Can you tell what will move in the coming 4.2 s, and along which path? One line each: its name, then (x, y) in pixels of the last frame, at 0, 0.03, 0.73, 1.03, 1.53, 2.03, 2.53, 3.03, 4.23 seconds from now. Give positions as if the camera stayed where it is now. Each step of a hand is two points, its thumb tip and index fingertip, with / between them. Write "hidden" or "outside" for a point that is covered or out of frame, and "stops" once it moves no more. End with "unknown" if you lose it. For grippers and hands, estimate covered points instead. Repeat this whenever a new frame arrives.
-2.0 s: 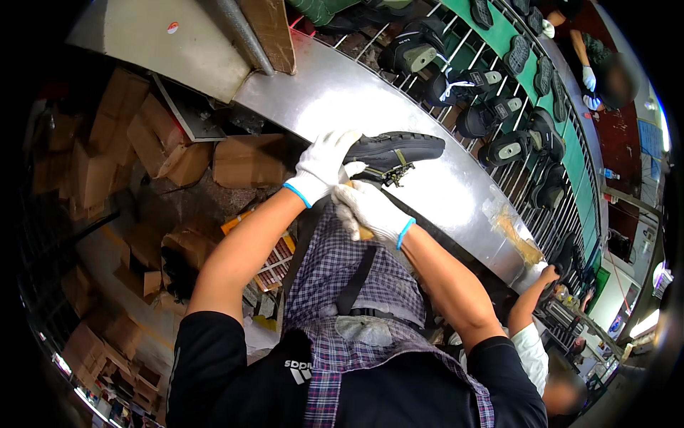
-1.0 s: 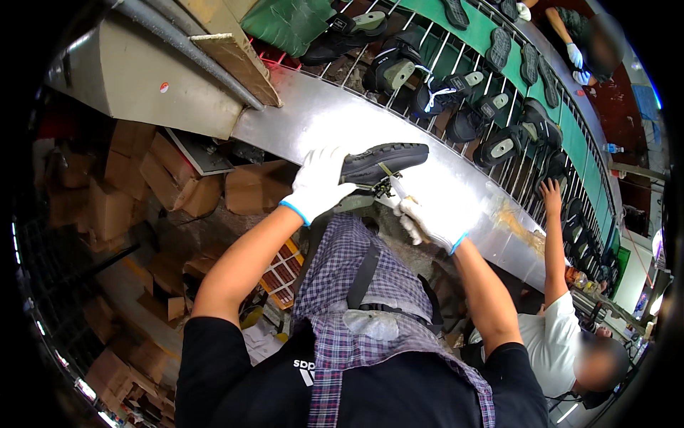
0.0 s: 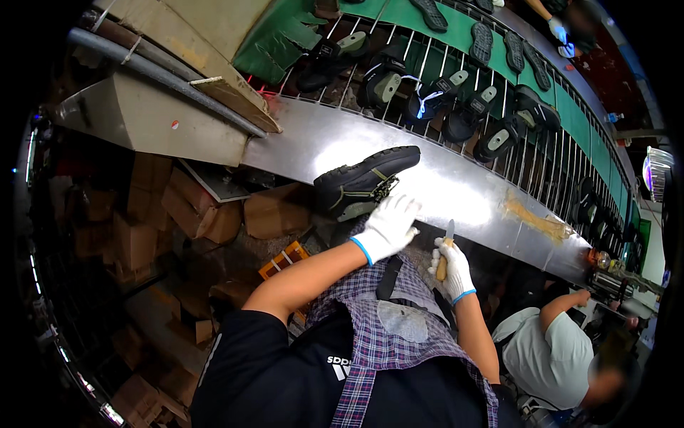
black shoe with green laces: (363, 180) (363, 180) (412, 175) (388, 174) (396, 176) (393, 172) (387, 166) (389, 167) (454, 151)
wooden-handled knife: (445, 253) (444, 253) (439, 248) (441, 226) (436, 204) (438, 195) (427, 181) (433, 182) hidden
left hand: (414, 231)/(419, 204) (412, 226)/(416, 199) (409, 195)/(413, 160) (343, 180)/(345, 149) (413, 190)/(422, 159) (412, 186)/(418, 156) (405, 178)/(412, 151) (401, 182)/(407, 150) (289, 235)/(287, 238)
right hand: (442, 244)/(437, 242) (441, 244)/(437, 242) (432, 244)/(428, 241) (432, 223)/(428, 221) (427, 211)/(436, 208) (429, 202)/(436, 197) (413, 184)/(417, 187) (423, 187)/(422, 186) (455, 134)/(485, 141)

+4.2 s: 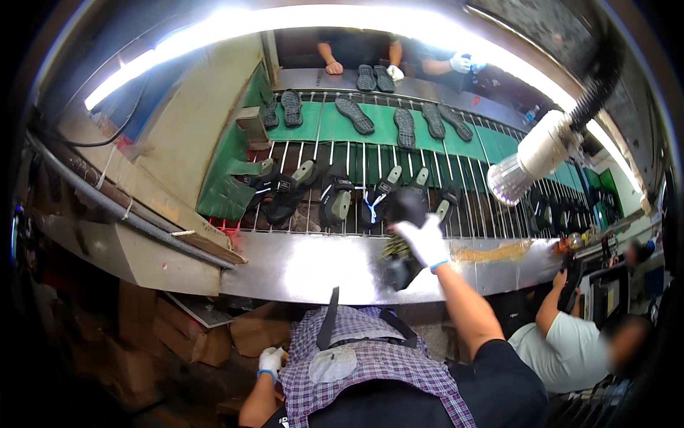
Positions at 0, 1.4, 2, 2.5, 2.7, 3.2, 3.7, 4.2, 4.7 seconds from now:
black shoe with green laces: (404, 238) hidden hidden hidden (475, 197) stops
gray rubber sole: (355, 116) (355, 116) (357, 115) (312, 189) (305, 257) (271, 259) stops
gray rubber sole: (405, 127) (405, 127) (397, 123) (352, 197) (361, 247) (363, 254) (344, 265) (336, 267) (341, 262)
black shoe upper with blue-white laces: (378, 198) (378, 198) (378, 198) (378, 198) (378, 198) (378, 198) (378, 198) (385, 203) (392, 208)
left hand: (284, 349)/(283, 352) (303, 265)/(285, 263) (300, 270)/(284, 268) (291, 264)/(278, 257) (330, 274)/(304, 269) (276, 283)/(256, 272) (343, 307)/(333, 287) (336, 308)/(324, 292) (334, 294)/(321, 279)
right hand: (398, 228)/(425, 219) (407, 150)/(410, 131) (379, 134)/(380, 131) (343, 235)/(338, 230) (346, 291)/(340, 285) (384, 237)/(402, 219) (374, 226)/(382, 229) (370, 210)/(368, 212) (380, 218)/(376, 219)

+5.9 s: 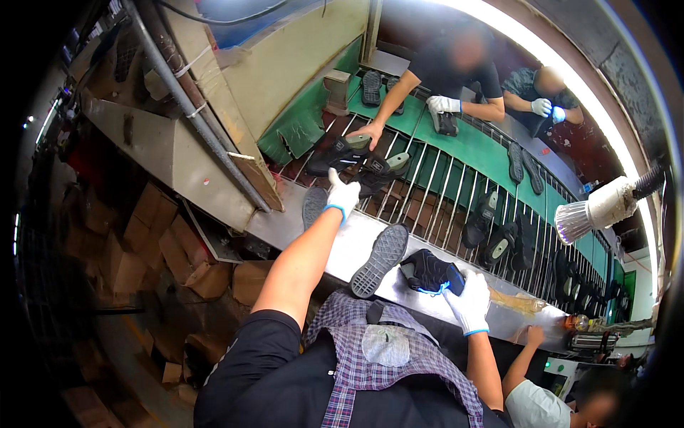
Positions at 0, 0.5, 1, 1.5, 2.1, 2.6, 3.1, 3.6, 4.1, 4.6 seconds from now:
gray rubber sole: (379, 260) (379, 260) (379, 260) (378, 263) (431, 262) (414, 307) (401, 307) (409, 304) (412, 306) (469, 253)
black shoe upper with blue-white laces: (433, 274) (440, 313) (441, 327) (463, 339) (462, 311) (414, 333) (401, 332) (407, 331) (407, 335) (459, 305)
left hand: (360, 187)/(336, 173) (440, 329)/(461, 292) (444, 303)/(448, 296) (403, 251)/(395, 216) (432, 227)/(438, 212) (421, 311)/(430, 282) (401, 332)/(417, 287) (410, 332)/(419, 285) (409, 336)/(420, 292) (478, 290)/(494, 243)
right hand: (448, 290)/(464, 276) (449, 313)/(465, 284) (455, 324)/(436, 311) (469, 337)/(456, 325) (464, 296)/(454, 286) (431, 324)/(407, 315) (415, 324)/(394, 320) (423, 322)/(404, 319) (422, 325)/(403, 320) (460, 294)/(447, 282)

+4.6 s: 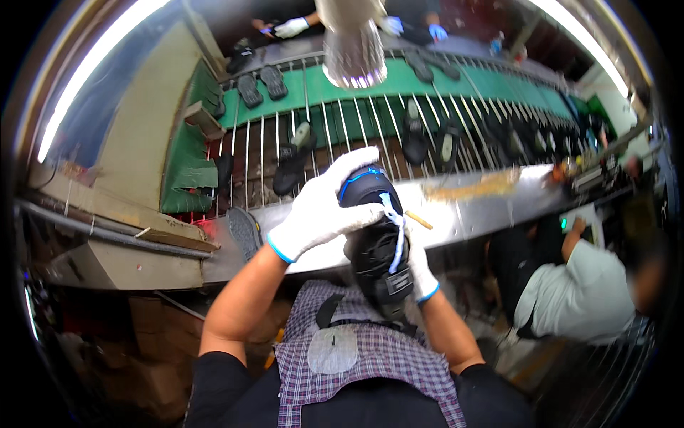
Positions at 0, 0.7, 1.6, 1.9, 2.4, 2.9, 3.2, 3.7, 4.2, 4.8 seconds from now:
gray rubber sole: (355, 184) (355, 186) (283, 180) (264, 178) (291, 177) (347, 194) (324, 171) (359, 196) (320, 189) (319, 176)
black shoe upper with blue-white laces: (377, 242) (395, 208) (331, 219) (316, 210) (271, 221) (305, 211) (303, 214) (320, 205) (304, 221) (298, 206)
left hand: (379, 216)/(369, 157) (361, 230)/(335, 183) (323, 214)/(318, 156) (293, 229)/(281, 164) (265, 193)/(272, 148) (301, 185)/(296, 129) (294, 187)/(283, 140) (295, 126)/(301, 125) (250, 149)/(258, 147) (246, 140)/(253, 125)
right hand: (399, 223)/(381, 219) (382, 159)/(364, 118) (338, 169)/(331, 133) (363, 114)/(323, 122) (291, 234)/(315, 170) (331, 158)/(328, 147) (325, 175)/(326, 157) (309, 127)/(302, 118) (347, 220)/(334, 178) (349, 193)/(342, 188)

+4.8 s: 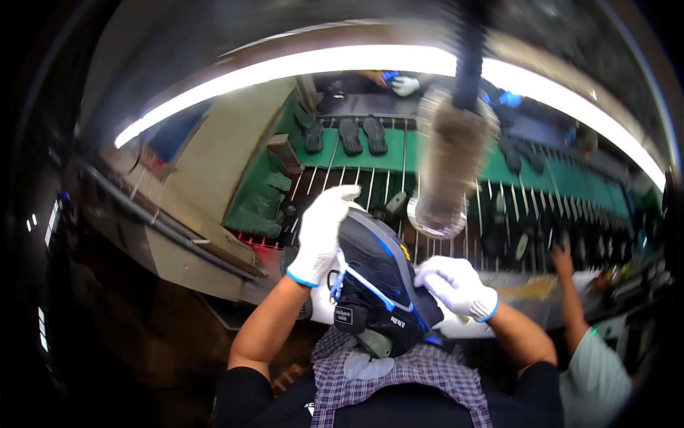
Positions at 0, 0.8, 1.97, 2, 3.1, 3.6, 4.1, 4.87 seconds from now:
gray rubber sole: (402, 262) (352, 258) (375, 289) (379, 289) (391, 276) (402, 287) (412, 280) (421, 295)
black shoe upper with blue-white laces: (374, 284) (374, 299) (381, 326) (384, 327) (376, 286) (382, 292) (396, 281) (402, 296)
left hand: (344, 205)/(353, 191) (355, 266)/(389, 258) (350, 325)/(380, 296) (353, 326)/(383, 298) (372, 305)/(373, 268) (354, 309)/(361, 268) (384, 291)/(379, 257) (391, 316)/(390, 272)
right hand: (423, 285)/(418, 278) (403, 252)/(419, 207) (472, 256)/(453, 252) (476, 255)/(456, 251) (403, 271)/(396, 251) (399, 289)/(392, 269) (404, 265)/(398, 250) (409, 283)/(409, 281)

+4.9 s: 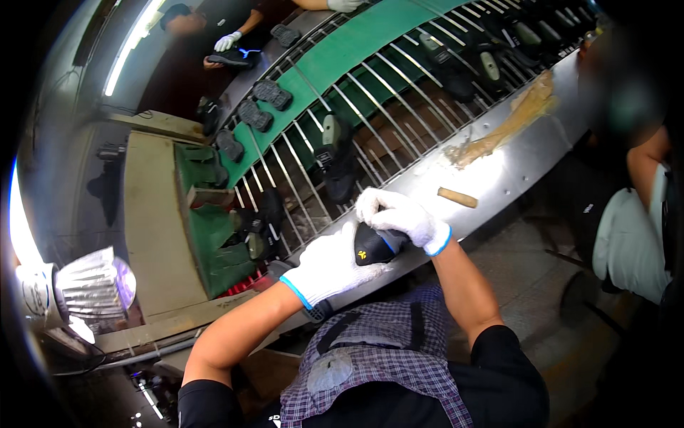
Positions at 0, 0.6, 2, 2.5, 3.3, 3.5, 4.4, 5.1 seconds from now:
gray rubber sole: (305, 296) (305, 296) (305, 296) (305, 296) (305, 296) (305, 296) (305, 296) (316, 287)
gray rubber sole: (389, 232) (404, 252) (404, 182) (387, 128) (365, 67) stops
black shoe upper with blue-white laces: (373, 246) (419, 272) (404, 203) (393, 70) (377, 76) stops
plain black shoe upper on a last: (337, 157) (337, 157) (337, 157) (337, 157) (352, 153) (355, 153) (285, 233) (420, 258)
left hand: (386, 269)/(354, 221) (426, 302)/(407, 272) (378, 312)/(343, 304) (393, 292)/(369, 298) (343, 310)/(333, 310) (321, 317)/(312, 317) (294, 215)/(291, 198) (304, 255)/(274, 260)
right hand: (373, 223)/(373, 221) (438, 227)/(430, 227) (396, 176)/(391, 184) (368, 105)/(346, 83) (372, 165)/(352, 173) (371, 162)/(359, 174) (258, 200)/(251, 158) (419, 233)/(407, 238)

